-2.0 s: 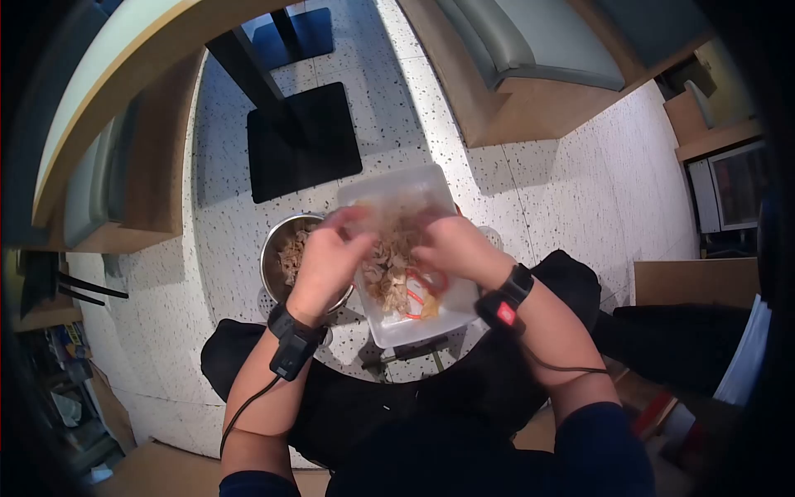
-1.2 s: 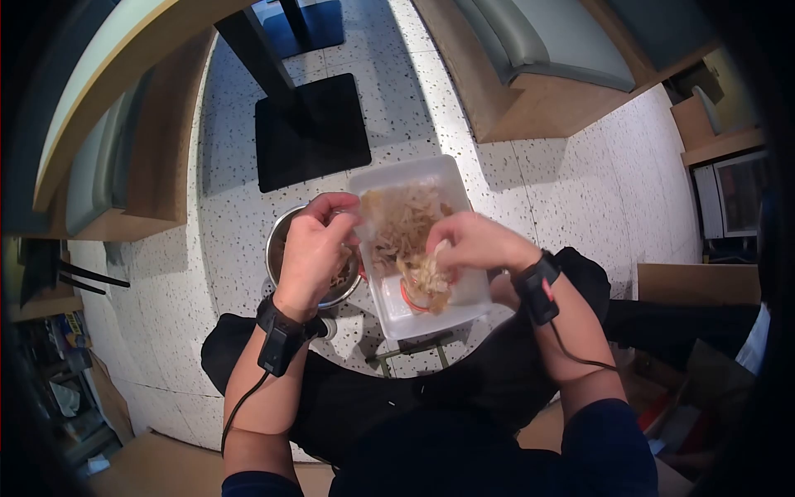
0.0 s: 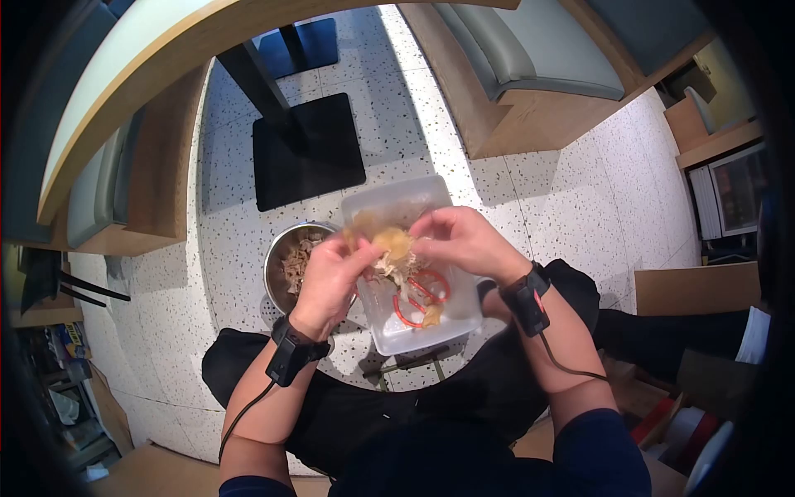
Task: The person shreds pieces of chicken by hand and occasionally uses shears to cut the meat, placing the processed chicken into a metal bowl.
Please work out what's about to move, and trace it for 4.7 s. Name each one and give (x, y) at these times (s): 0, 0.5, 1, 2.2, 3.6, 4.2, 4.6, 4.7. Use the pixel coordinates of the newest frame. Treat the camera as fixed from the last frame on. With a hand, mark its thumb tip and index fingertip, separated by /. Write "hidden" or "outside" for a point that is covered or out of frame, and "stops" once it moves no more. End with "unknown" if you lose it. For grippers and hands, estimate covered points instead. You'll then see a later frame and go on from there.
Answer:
piece of cooked chicken with skin: (394, 251) (399, 249) (379, 267) (344, 221) (397, 254) (396, 250) (402, 279) (403, 284)
left hand: (378, 251)/(376, 243) (380, 259)/(381, 236) (373, 246)/(370, 220) (337, 225)/(323, 223) (395, 261)/(391, 249) (390, 248)/(381, 250) (391, 257)/(391, 252) (390, 260)/(391, 257)
right hand: (416, 248)/(411, 240) (400, 257)/(407, 238) (407, 268)/(396, 259) (442, 208)/(404, 218) (398, 265)/(410, 258) (395, 249)/(405, 254) (403, 258)/(413, 260) (405, 262)/(414, 263)

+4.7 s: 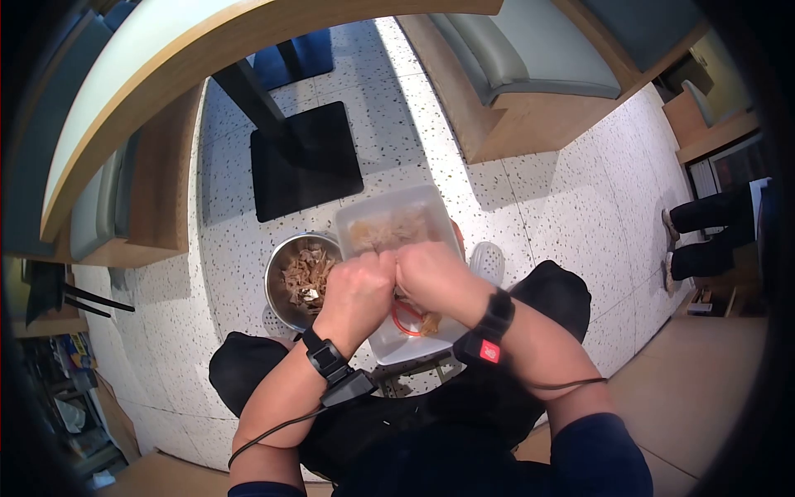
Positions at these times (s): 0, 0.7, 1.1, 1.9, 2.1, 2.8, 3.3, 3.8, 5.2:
piece of cooked chicken with skin: (396, 296) (407, 340) (407, 347) (399, 285) (404, 287) (393, 286) (392, 301) (380, 279) (332, 263)
left hand: (384, 272)/(385, 270) (383, 348)/(387, 329) (381, 365)/(382, 340) (381, 293)/(378, 272) (384, 294)/(383, 269) (392, 304)/(388, 297) (393, 312)/(394, 301) (377, 288)/(378, 274) (330, 280)/(324, 261)
right hand: (399, 274)/(409, 274) (419, 355)/(420, 338) (423, 369)/(432, 348) (402, 281)/(383, 296) (403, 285)/(392, 302) (394, 305)/(409, 301) (393, 309)/(401, 313) (390, 289)/(392, 282) (421, 312)/(428, 306)

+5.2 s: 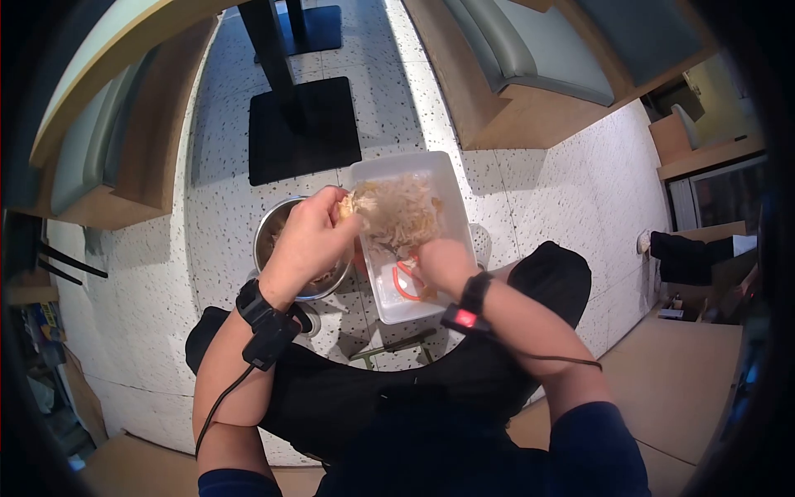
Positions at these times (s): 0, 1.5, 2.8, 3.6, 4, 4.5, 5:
orange-handled kitchen shears: (405, 267) (440, 287) (426, 277) (427, 282) (445, 276) (458, 247) (473, 242)
piece of cooked chicken with skin: (358, 204) (361, 220) (391, 231) (400, 236) (378, 215) (416, 254) (418, 268)
left hand: (356, 219)/(347, 204) (370, 228)/(364, 218) (398, 244)/(397, 205) (406, 254)/(405, 204) (383, 232)/(382, 189) (411, 273)/(423, 244) (392, 247)/(390, 244)
right hand: (424, 274)/(430, 269) (453, 258)/(427, 299) (420, 271)/(407, 304) (417, 270)/(412, 314) (436, 267)/(428, 300) (451, 259)/(466, 265) (476, 256)/(488, 244)

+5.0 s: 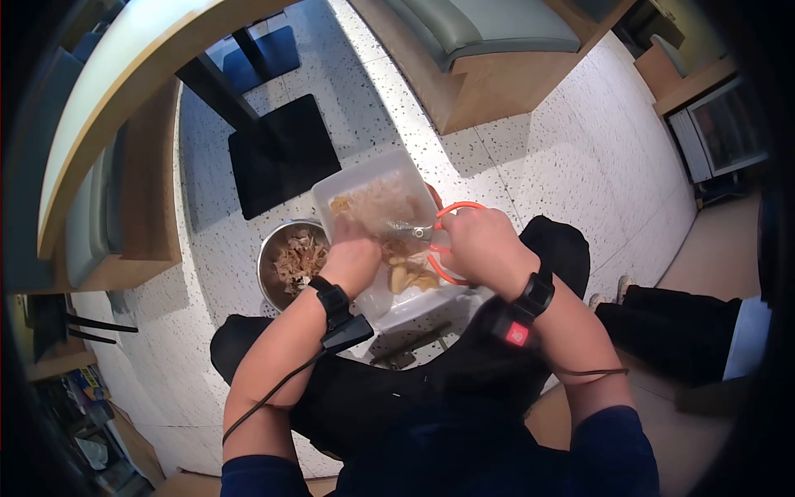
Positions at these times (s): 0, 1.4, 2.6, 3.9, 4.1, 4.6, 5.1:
orange-handled kitchen shears: (437, 237) (396, 272) (401, 267) stops
piece of cooked chicken with skin: (400, 271) (364, 221) (354, 220) (381, 216) (379, 217) (380, 229) (378, 213)
left hand: (368, 257)/(368, 253) (350, 222)/(347, 217) (344, 223)/(348, 216) (378, 232)/(381, 221) (374, 233)/(378, 222) (376, 242)/(374, 240) (343, 226)/(355, 217)
right hand: (446, 251)/(457, 235) (402, 247)/(404, 240) (369, 234)/(354, 216) (384, 221)/(385, 209) (386, 223)/(382, 211) (386, 225)/(388, 218) (385, 214)/(377, 202)

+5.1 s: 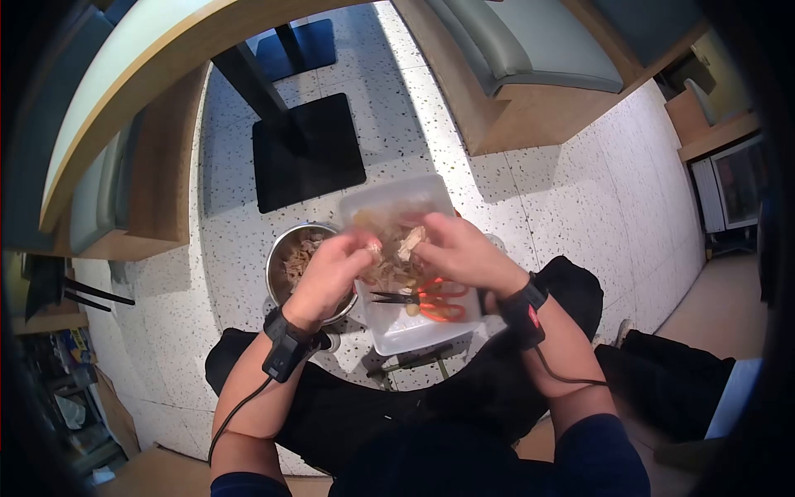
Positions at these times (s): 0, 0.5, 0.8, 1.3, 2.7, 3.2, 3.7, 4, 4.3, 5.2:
piece of cooked chicken with skin: (409, 244) (395, 249) (392, 249) (393, 253) (398, 247) (391, 245) (386, 245) (392, 252) (392, 264) (392, 244)
left hand: (371, 251)/(383, 242) (391, 253)/(393, 244) (396, 252)/(397, 248) (397, 261)/(394, 256) (400, 258)/(396, 254) (392, 246)/(392, 239) (393, 244)/(393, 243) (398, 253)/(400, 253) (401, 271)/(403, 266) (382, 243)/(393, 222)
right hand: (415, 245)/(407, 229) (408, 251)/(403, 250) (406, 250)/(402, 243) (414, 240)/(412, 241) (407, 250)/(412, 241) (408, 242)/(398, 245) (404, 248)/(398, 248) (407, 258)/(410, 250) (420, 236)/(435, 235) (399, 263)/(398, 236)

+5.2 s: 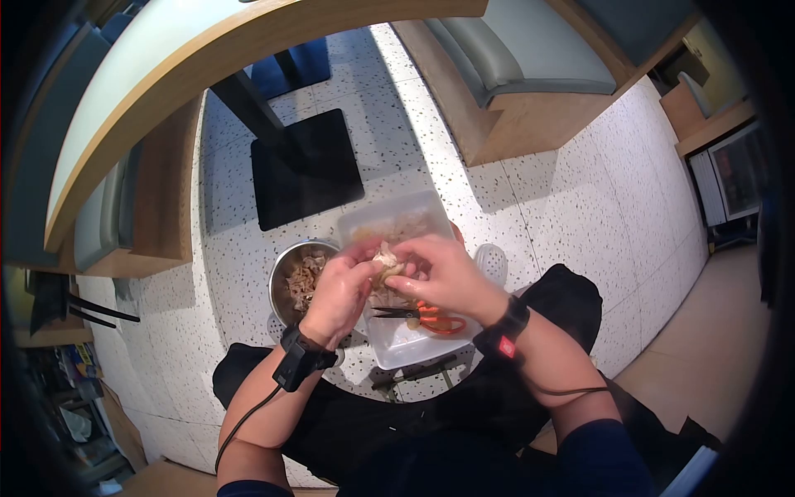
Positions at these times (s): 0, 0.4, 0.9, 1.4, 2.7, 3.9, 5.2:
piece of cooked chicken with skin: (388, 262) (397, 262) (393, 261) (393, 268) (394, 262) (401, 294) (408, 262)
left hand: (378, 262)/(388, 240) (397, 273)/(394, 242) (392, 268)/(391, 249) (398, 274)/(396, 265) (394, 269)/(392, 260) (400, 276)/(397, 268) (391, 261)/(390, 256)
right hand: (395, 281)/(394, 254) (409, 253)/(410, 246) (401, 275)/(403, 257) (411, 274)/(411, 263) (403, 275)/(395, 253) (396, 283)/(405, 278) (403, 261)/(406, 253)

